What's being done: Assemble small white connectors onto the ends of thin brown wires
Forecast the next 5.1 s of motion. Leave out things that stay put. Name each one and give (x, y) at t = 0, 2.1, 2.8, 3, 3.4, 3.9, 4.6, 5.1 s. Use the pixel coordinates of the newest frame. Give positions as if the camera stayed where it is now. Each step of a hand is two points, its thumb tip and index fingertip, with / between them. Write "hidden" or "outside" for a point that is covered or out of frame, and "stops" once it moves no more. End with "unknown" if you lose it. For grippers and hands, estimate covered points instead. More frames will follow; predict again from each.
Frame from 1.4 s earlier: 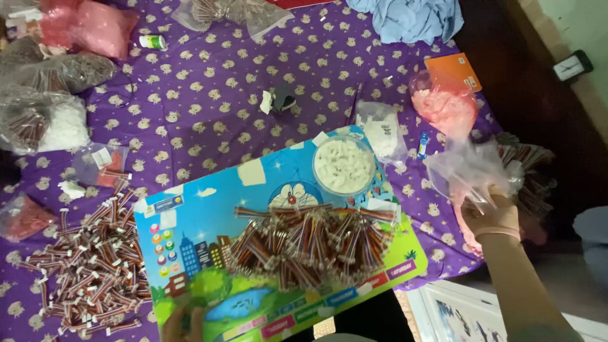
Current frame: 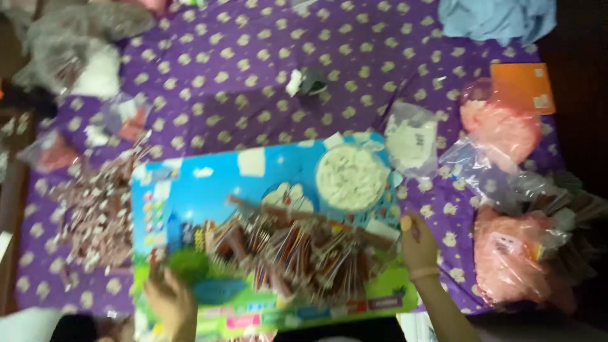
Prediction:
clear connector bag with barcode label: (411, 139) (422, 115) (380, 178) (370, 146) (428, 127) (454, 156) (427, 147) (400, 144)
left hand: (168, 270)/(159, 266) (198, 220)/(208, 223) (383, 122)/(390, 121) (383, 100)/(396, 98) (475, 71)/(487, 85) (370, 125)/(377, 123) (336, 139)/(333, 142) (324, 151)/(321, 148)
right hand: (406, 218)/(408, 210) (456, 125)/(453, 116) (407, 247)/(385, 226) (437, 225)/(426, 220) (444, 137)/(422, 129) (513, 153)/(510, 147) (509, 144)/(489, 136) (469, 174)/(473, 133)

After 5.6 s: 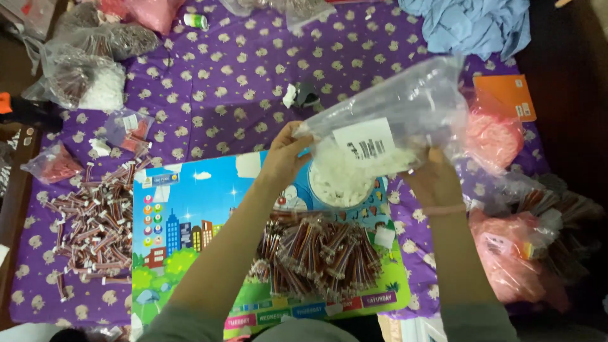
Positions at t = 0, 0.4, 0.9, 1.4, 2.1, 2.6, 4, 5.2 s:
clear connector bag with barcode label: (385, 125) (389, 116) (390, 128) (395, 112) (412, 117) (408, 107) (386, 105) (282, 111)
left hand: (313, 137)/(310, 128) (315, 130)/(308, 120) (328, 141)/(324, 125) (334, 149)/(333, 138) (342, 143)/(341, 134) (341, 147)/(341, 139) (322, 139)/(326, 125) (262, 151)/(259, 147)
right hand: (434, 147)/(423, 139) (447, 139)/(434, 130) (384, 165)/(385, 164) (400, 151)/(390, 143) (404, 151)/(403, 151) (401, 151)/(405, 140) (366, 235)/(357, 218) (381, 212)/(376, 204)

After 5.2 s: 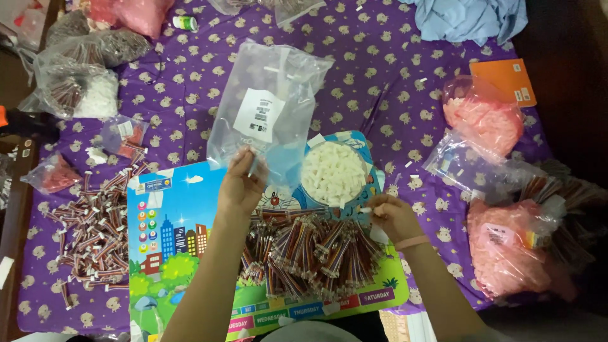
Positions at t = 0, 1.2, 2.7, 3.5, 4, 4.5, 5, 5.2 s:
blue cartoon lap table: (261, 239) (261, 239) (247, 250) (254, 243) stops
clear connector bag with barcode label: (268, 112) (443, 139) stops
thin brown ribbon wire: hidden hidden hidden hidden (229, 221) (231, 223) (219, 226) (209, 235)
handful of small white connectors: hidden hidden hidden (326, 175) (328, 163) (302, 206) hidden hidden
left hand: (249, 154)/(247, 150) (329, 166)/(331, 163) (332, 187)/(339, 190) (238, 226)/(244, 224) (214, 224)/(219, 217) (224, 234)/(226, 228) (215, 248)/(212, 237) (204, 262)/(218, 259)
right hand: (374, 209)/(369, 202) (399, 183)/(399, 179) (368, 203)/(367, 212) (326, 179)/(319, 165) (329, 161)/(320, 152) (294, 201)/(281, 187) (228, 243)/(228, 249) (238, 250)/(238, 255)

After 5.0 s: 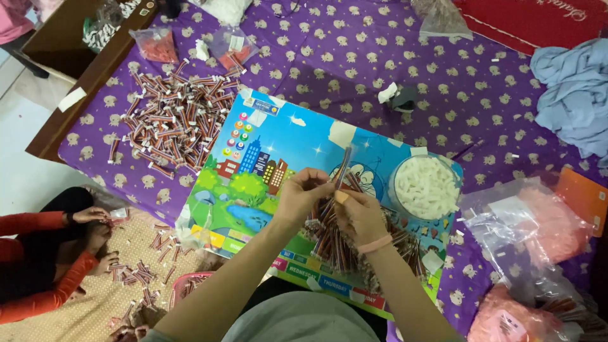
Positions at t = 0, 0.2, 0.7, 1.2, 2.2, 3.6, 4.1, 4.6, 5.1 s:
thin brown ribbon wire: (341, 171) (336, 174) (321, 202) (328, 231) (312, 190) (321, 216) (324, 217) (328, 214) (329, 212)
handful of small white connectors: hidden hidden hidden hidden (357, 213) (383, 225) (386, 226) (388, 227) (391, 227)
left hand: (337, 187)/(333, 177) (343, 193)/(348, 198) (325, 189)/(337, 191) (339, 224)/(343, 227) (337, 207)/(345, 209) (344, 215)/(347, 218) (348, 215)/(350, 219) stops
right hand: (335, 190)/(328, 195) (339, 200)/(333, 204) (333, 223)/(328, 227) (339, 199)/(332, 203) (348, 202)/(337, 186) (365, 206)/(354, 198) stops

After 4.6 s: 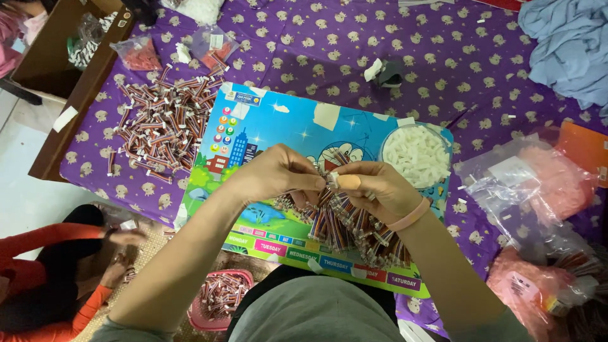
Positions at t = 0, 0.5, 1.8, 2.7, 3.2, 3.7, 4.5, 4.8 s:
thin brown ribbon wire: (304, 188) (305, 186) (309, 181) (253, 177) stops
thin brown ribbon wire: hidden hidden hidden hidden (325, 170) (320, 161) (319, 174) (330, 195)
handful of small white connectors: (371, 196) (372, 195) (359, 184) (364, 195) hidden hidden hidden hidden
left hand: (324, 186)/(326, 191) (327, 184)/(328, 190) (325, 179)/(320, 197) (288, 177)/(287, 176) (328, 182)/(332, 185) (336, 179)/(339, 183) (321, 157)/(333, 162) (351, 188)/(346, 206)
right hand: (344, 178)/(335, 173) (343, 180)/(336, 174) (343, 184)/(330, 178) (347, 166)/(341, 170) (327, 189)/(323, 192) (333, 191)/(322, 192) (339, 195)/(332, 198) (339, 168)/(332, 172)

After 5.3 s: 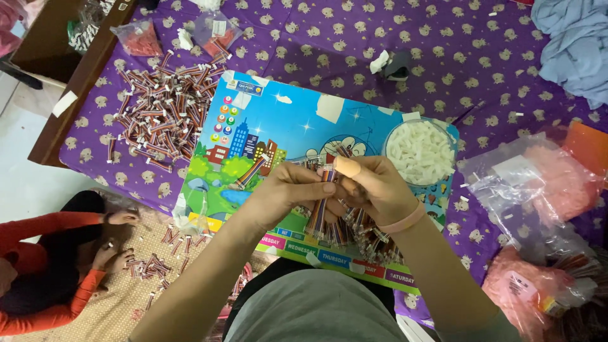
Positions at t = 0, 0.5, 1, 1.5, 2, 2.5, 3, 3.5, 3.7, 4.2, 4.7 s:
thin brown ribbon wire: (323, 195) (322, 169) (313, 170) (315, 187) (311, 192) (308, 197) (302, 197) stops
handful of small white connectors: hidden hidden (350, 182) (350, 188) (353, 198) (359, 199) (365, 200) (366, 201) (366, 202) hidden hidden
left hand: (342, 188)/(342, 199) (330, 171)/(335, 179) (317, 169)/(327, 172) (323, 187)/(333, 190) (323, 189)/(334, 192) (327, 197)/(332, 204) (324, 194)/(327, 204) (325, 193)/(329, 201) (325, 196)/(327, 204) stops
right hand: (336, 163)/(332, 175) (339, 154)/(330, 169) (348, 167)/(329, 162) (341, 177)/(331, 165) (338, 182)/(329, 176) (337, 190)/(329, 190) (345, 189)/(335, 183) (347, 186)/(336, 182) (345, 187)/(334, 183) stops

